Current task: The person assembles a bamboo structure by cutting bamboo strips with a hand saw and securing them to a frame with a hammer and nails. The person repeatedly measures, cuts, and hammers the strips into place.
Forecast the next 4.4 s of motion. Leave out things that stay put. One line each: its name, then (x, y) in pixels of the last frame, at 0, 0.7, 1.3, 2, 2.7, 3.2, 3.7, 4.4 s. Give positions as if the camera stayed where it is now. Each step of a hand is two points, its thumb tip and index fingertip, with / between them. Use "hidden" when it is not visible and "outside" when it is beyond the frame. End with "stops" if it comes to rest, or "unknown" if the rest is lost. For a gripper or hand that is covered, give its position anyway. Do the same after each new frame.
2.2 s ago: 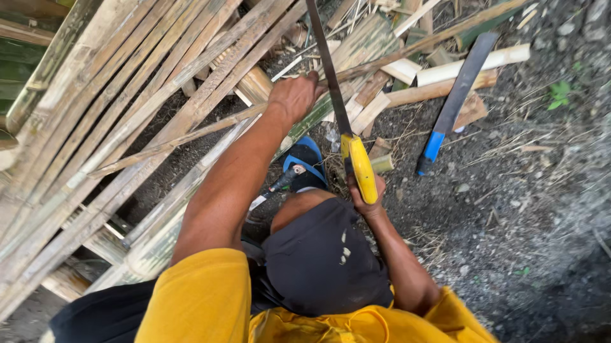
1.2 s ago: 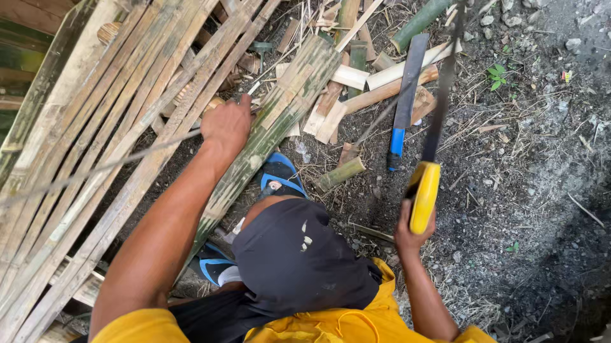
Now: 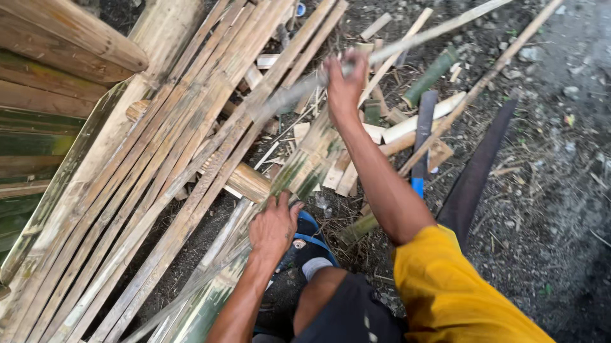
claw hammer: (295, 288) (295, 288) (295, 288) (295, 288) (295, 288) (295, 288) (303, 275) (346, 194)
thin bamboo strip: (200, 286) (219, 281) (214, 272) (218, 264) (218, 264) (218, 266) (219, 265) (221, 259)
long narrow bamboo strip: (387, 52) (457, 173) stops
left hand: (297, 203)/(284, 191) (262, 222)/(240, 199) (234, 247)/(216, 233) (209, 283)/(208, 278) outside outside outside (271, 182)/(267, 179)
right hand: (334, 61)/(345, 57) (291, 203)/(282, 198) (268, 207)/(254, 203) (266, 205)/(259, 201) (272, 202)/(262, 200) (266, 204)/(251, 196) (317, 257)/(296, 260) (372, 212)/(364, 195)

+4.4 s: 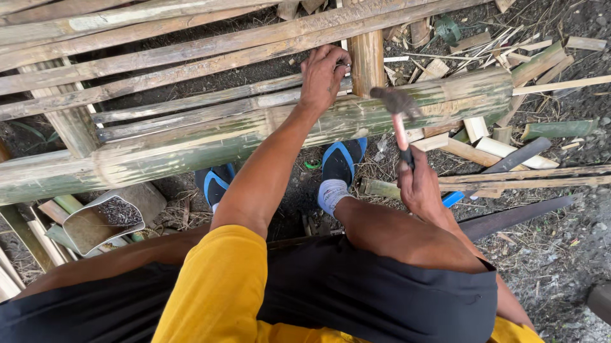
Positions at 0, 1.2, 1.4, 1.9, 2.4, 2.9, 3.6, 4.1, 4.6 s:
claw hammer: (401, 133) (378, 97) (387, 128) (389, 101) (331, 99) (166, 141) (91, 55) (103, 63) (118, 88)
long tan bamboo slats: (224, 54) (224, 54) (224, 54) (224, 54) (224, 54) (224, 54) (224, 54) (210, 93) (215, 105)
left hand: (345, 68)/(347, 61) (331, 80)/(340, 55) (331, 78)/(339, 52) (309, 81)/(323, 49) (110, 223)/(109, 221) (123, 210)/(125, 211) (9, 161)/(3, 159) (18, 139)/(18, 137) (21, 160)/(24, 161)
right hand: (405, 165)/(410, 148) (383, 126)/(391, 117) (387, 148)/(394, 135) (391, 133)/(396, 122) (357, 119)/(367, 109) (186, 152)/(202, 142) (136, 60)/(115, 52) (143, 64)/(117, 58) (170, 83)/(142, 77)

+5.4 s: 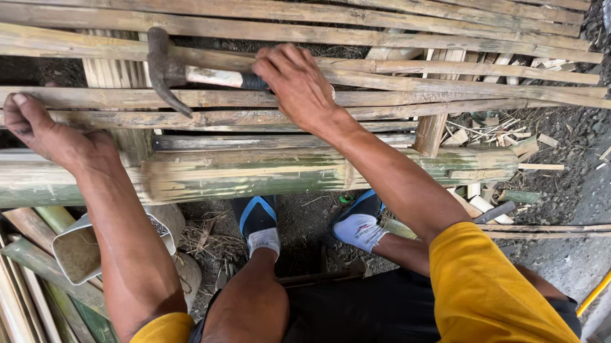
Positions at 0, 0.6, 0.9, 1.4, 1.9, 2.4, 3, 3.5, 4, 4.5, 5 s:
claw hammer: (220, 78) (247, 80) (275, 82) (282, 91) (220, 132) (206, 135) (232, 122) (206, 126) (189, 117) (187, 130) (341, 186)
long tan bamboo slats: (277, 107) (276, 101) (272, 91) (273, 79) stops
left hand: (21, 102)/(26, 103) (11, 84)/(3, 82) (1, 71)/(0, 70) (30, 97)/(19, 97) (124, 128)/(120, 127) (116, 128)/(112, 120) (218, 134)/(204, 116) (210, 129)/(206, 123) (204, 137)/(204, 129) (209, 145)/(206, 128) (211, 105)/(208, 100)
right hand: (280, 76)/(260, 71) (279, 102)/(276, 78) (280, 109)/(289, 89) (287, 112)/(292, 98) (235, 156)/(233, 143) (215, 153)/(212, 141) (243, 150)/(243, 137) (210, 148)/(212, 135) (212, 134)/(215, 128) (208, 144)/(210, 136) (368, 192)/(365, 175)

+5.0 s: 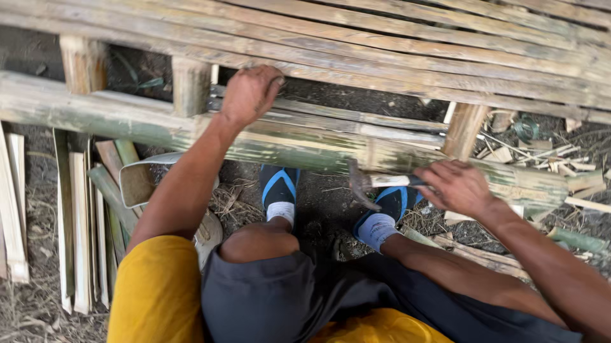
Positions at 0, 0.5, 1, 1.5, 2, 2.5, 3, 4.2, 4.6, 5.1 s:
hand saw with yellow handle: hidden (575, 303) (575, 303) (575, 303) (575, 303) (575, 303) (575, 303) (502, 312) (514, 336) outside
claw hammer: (391, 181) (351, 210) (359, 211) (356, 200) stops
gray-green bamboo strip: hidden hidden outside (338, 68) (305, 109) (341, 105) (353, 109) (360, 110) (358, 113) (408, 143)
left hand: (282, 83)/(280, 79) outside outside (393, 111)/(424, 113) (315, 123)/(309, 105) (359, 120)/(367, 99) (367, 128)/(377, 99) (448, 136)/(442, 118) (445, 135)/(438, 120) (503, 191)/(479, 183)
right hand: (418, 187)/(417, 169) (388, 210)/(376, 199) (382, 227)/(378, 210) (481, 131)/(449, 116) (533, 155)/(523, 155) (501, 135)/(505, 140) (483, 137)/(497, 138) (405, 294)/(412, 304) (431, 309)/(436, 316) (474, 295)/(501, 301)

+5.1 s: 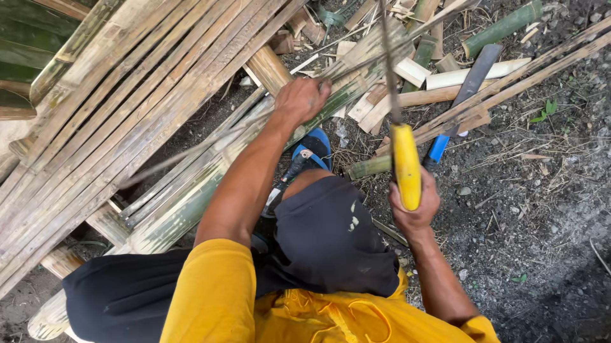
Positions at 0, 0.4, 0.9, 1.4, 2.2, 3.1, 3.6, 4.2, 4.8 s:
hand saw with yellow handle: (396, 110) (372, 106) (372, 131) (364, 90) (380, 137) (358, 75) (360, 104) (417, 96) outside
gray-green bamboo strip: (215, 140) (217, 125) (218, 131) (221, 131) (226, 133) (226, 129) (224, 128) (177, 154) (177, 161)
gray-green bamboo offcut: (411, 36) (432, 39) (445, 33) (432, 37) (422, 42) (428, 44) (418, 51) (475, 41) (475, 41)
left hand: (328, 81)/(322, 88) (341, 71)/(328, 94) (338, 72)/(330, 80) (338, 70)/(331, 78) (339, 80)/(328, 74) (341, 80)/(327, 73) (341, 82)/(328, 77) (260, 93)/(252, 82) (242, 104)/(237, 81)
right hand: (390, 182)/(414, 166) (376, 174)/(392, 161) (385, 207)/(389, 197) (374, 167)/(383, 164) (406, 221)/(409, 211) (364, 142)/(371, 136) (369, 170)/(377, 168) (414, 169)/(425, 168) (391, 29)/(416, 6)

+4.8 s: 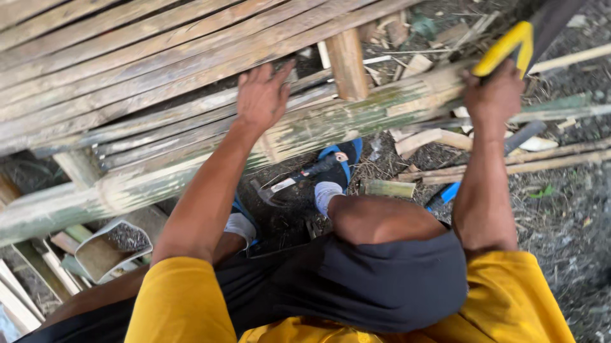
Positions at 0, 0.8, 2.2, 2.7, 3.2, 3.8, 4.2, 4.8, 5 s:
hand saw with yellow handle: (535, 33) (533, 47) stops
claw hammer: (296, 178) (296, 178) (296, 178) (296, 178) (308, 192) (373, 106) (358, 102) (375, 102) (401, 120)
gray-green bamboo strip: (172, 116) (208, 107) (215, 103) (216, 107) (216, 107) (206, 113) stops
left hand: (287, 89)/(291, 62) (200, 103)/(190, 106) (139, 237)/(137, 236) (139, 246)/(140, 242) (161, 157)/(159, 157) (317, 67)/(318, 61) (319, 68)/(318, 63) (303, 81)/(294, 69) (300, 78)/(292, 68)
right hand: (466, 77)/(502, 67) (314, 62)/(310, 44) (319, 71)/(313, 58) (308, 194)/(298, 186) (333, 197)/(329, 181) (381, 136)/(387, 124) (366, 127)/(372, 116) (379, 133)/(387, 122) (388, 151)/(393, 127)

